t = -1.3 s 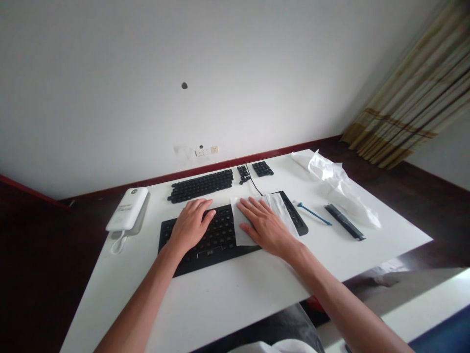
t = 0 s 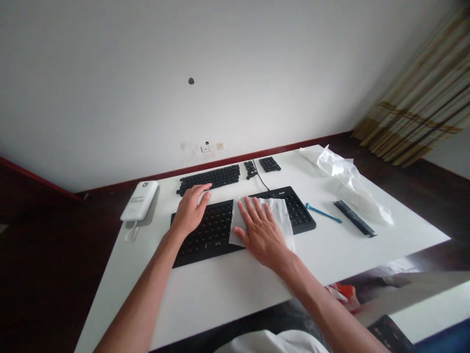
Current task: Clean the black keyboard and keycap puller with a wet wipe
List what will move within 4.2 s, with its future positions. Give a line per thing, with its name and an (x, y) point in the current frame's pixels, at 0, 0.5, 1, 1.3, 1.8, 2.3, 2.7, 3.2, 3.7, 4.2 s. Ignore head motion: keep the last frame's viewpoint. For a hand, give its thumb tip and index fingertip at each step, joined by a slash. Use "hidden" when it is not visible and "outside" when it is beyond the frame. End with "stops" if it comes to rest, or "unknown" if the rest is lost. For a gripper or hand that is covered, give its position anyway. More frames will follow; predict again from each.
white wet wipe: (262, 224) (258, 238) (238, 230) (201, 236) (234, 227) (274, 212) (247, 219) (202, 227) (224, 223) (226, 222)
left hand: (210, 193)/(214, 186) (214, 196)/(216, 187) (201, 189)/(202, 182) (191, 186)/(195, 182) (197, 189)/(199, 186) (192, 187)/(196, 187) (172, 182)/(184, 187) (171, 183)/(178, 194) (183, 195)/(185, 191) (182, 197)/(184, 195)
right hand: (234, 228)/(239, 203) (234, 246)/(230, 221) (216, 257)/(207, 231) (169, 271)/(165, 244) (211, 246)/(205, 220) (251, 223)/(245, 200) (224, 234)/(218, 209) (170, 257)/(169, 225) (204, 243)/(193, 218) (207, 238)/(196, 217)

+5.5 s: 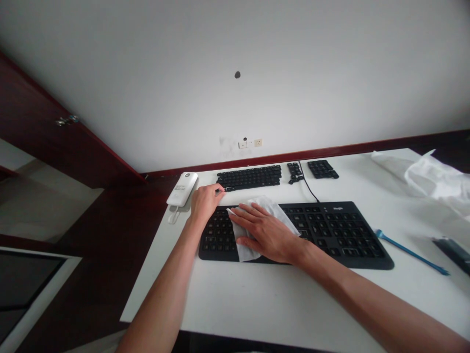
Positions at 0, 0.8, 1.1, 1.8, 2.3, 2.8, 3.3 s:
white wet wipe: (261, 227) (260, 227) (261, 228) (261, 228) (261, 227) (283, 225) (333, 235)
left hand: (225, 193)/(223, 193) (226, 193)/(224, 190) (224, 193)/(223, 193) (227, 193)/(224, 193) (224, 192)/(224, 189) (222, 186)/(222, 188) (218, 186)/(218, 190)
right hand: (237, 241)/(229, 217) (237, 241)/(229, 216) (238, 241)/(229, 217) (237, 240)/(228, 217) (237, 241)/(228, 217) (255, 233)/(252, 205) (296, 232)/(301, 204)

